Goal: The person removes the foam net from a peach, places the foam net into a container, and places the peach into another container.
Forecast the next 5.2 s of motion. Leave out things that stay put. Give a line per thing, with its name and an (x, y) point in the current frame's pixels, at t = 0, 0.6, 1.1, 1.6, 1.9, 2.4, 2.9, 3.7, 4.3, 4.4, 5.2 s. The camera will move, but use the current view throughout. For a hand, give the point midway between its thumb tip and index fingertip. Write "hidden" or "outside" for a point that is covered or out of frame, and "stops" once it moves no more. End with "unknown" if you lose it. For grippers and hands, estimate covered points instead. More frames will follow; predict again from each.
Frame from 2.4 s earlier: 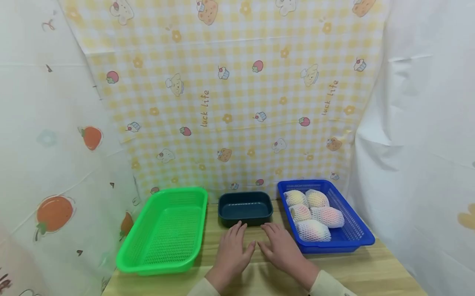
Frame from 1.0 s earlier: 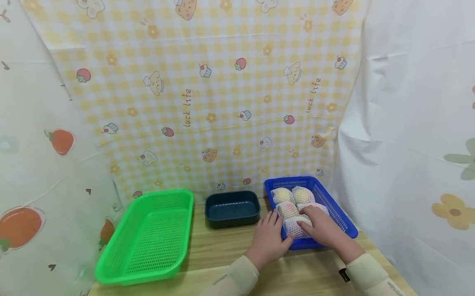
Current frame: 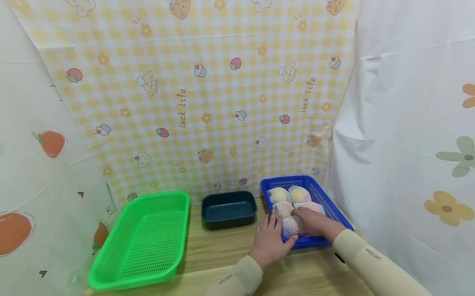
yellow-pink peach: (295, 224) (295, 225) (295, 224) (297, 221) (299, 216) (298, 213) (291, 215) (265, 223) (244, 230) (242, 231) (236, 245)
white foam net: (293, 224) (293, 226) (293, 225) (296, 221) (298, 216) (296, 214) (290, 215) (263, 224) (242, 230) (242, 231) (234, 245)
right hand: (292, 227) (289, 229) (290, 230) (294, 224) (296, 219) (296, 215) (289, 216) (261, 226) (240, 232) (239, 233) (232, 247)

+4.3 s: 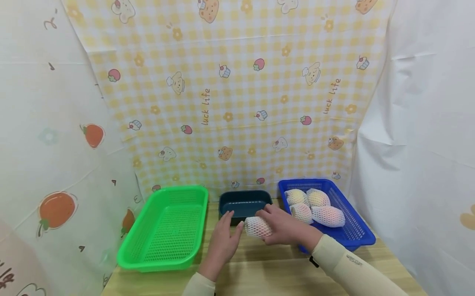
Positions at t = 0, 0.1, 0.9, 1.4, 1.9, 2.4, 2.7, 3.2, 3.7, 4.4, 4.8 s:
yellow-pink peach: (260, 227) (258, 228) (251, 242) (250, 241) (250, 241) (251, 242) (251, 242) (251, 242) (252, 242) (251, 243) (255, 233)
white foam net: (258, 227) (258, 228) (250, 242) (249, 241) (249, 241) (251, 242) (251, 242) (251, 242) (250, 242) (249, 243) (253, 233)
left hand: (235, 219) (234, 218) (231, 218) (233, 218) (233, 219) (232, 220) (231, 220) (232, 223) (232, 227) (232, 229) (232, 233)
right hand: (257, 229) (255, 230) (247, 244) (243, 244) (244, 245) (246, 238) (252, 228) (256, 228) (250, 237) (247, 241) (251, 231)

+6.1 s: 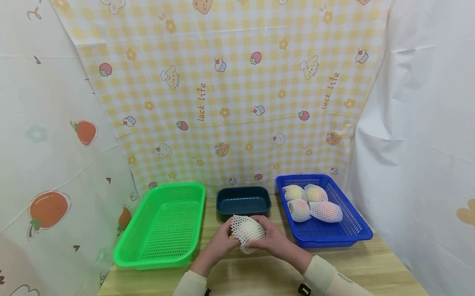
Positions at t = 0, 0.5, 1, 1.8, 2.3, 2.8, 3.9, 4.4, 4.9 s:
yellow-pink peach: (250, 232) (247, 231) (242, 229) (241, 230) (238, 231) (231, 227) (226, 226) stops
white foam net: (248, 231) (246, 231) (248, 228) (251, 230) (253, 230) (251, 210) (244, 189) (245, 201) (246, 204)
left hand: (241, 231) (240, 231) (239, 230) (237, 230) (237, 227) (231, 224) (226, 223) stops
right hand: (244, 233) (243, 233) (247, 232) (253, 232) (256, 232) (254, 208) (250, 189) (250, 204) (246, 208)

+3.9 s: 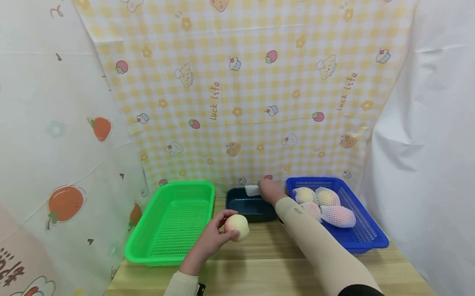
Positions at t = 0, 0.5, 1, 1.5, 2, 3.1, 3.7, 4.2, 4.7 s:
yellow-pink peach: (237, 227) (236, 226) (234, 225) (232, 224) (232, 222) (234, 227) (225, 224) (210, 216) (196, 206)
white foam net: (255, 190) (255, 202) (256, 205) (256, 206) (261, 205) stops
left hand: (236, 224) (235, 222) (233, 222) (232, 221) (232, 219) (234, 224) (227, 223) (211, 216) (196, 206)
right hand: (260, 190) (259, 205) (255, 208) (257, 208) (257, 202) (260, 235) (260, 247) (261, 249) (261, 251)

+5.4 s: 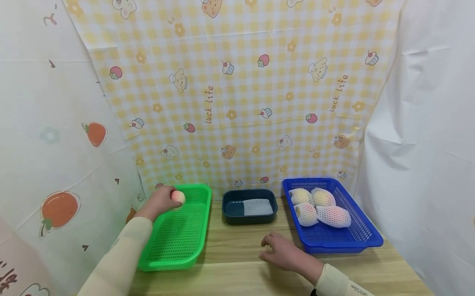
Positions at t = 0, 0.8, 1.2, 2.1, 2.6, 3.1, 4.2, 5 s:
left hand: (175, 199) (167, 193) (169, 198) (168, 200) (169, 199) (171, 195) (246, 237) (263, 236)
right hand: (259, 255) (262, 256) (264, 257) (264, 260) (265, 261) (265, 261) (265, 253) (280, 234)

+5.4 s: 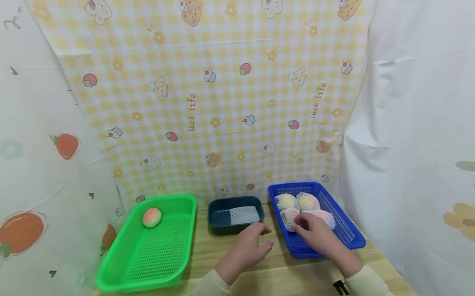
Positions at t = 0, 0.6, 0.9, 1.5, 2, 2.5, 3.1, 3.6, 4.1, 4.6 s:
left hand: (271, 240) (294, 240) (296, 235) stops
right hand: (291, 227) (302, 222) (306, 219) (316, 208) (314, 210) (313, 216) (312, 224) (313, 220) (312, 220) (313, 214)

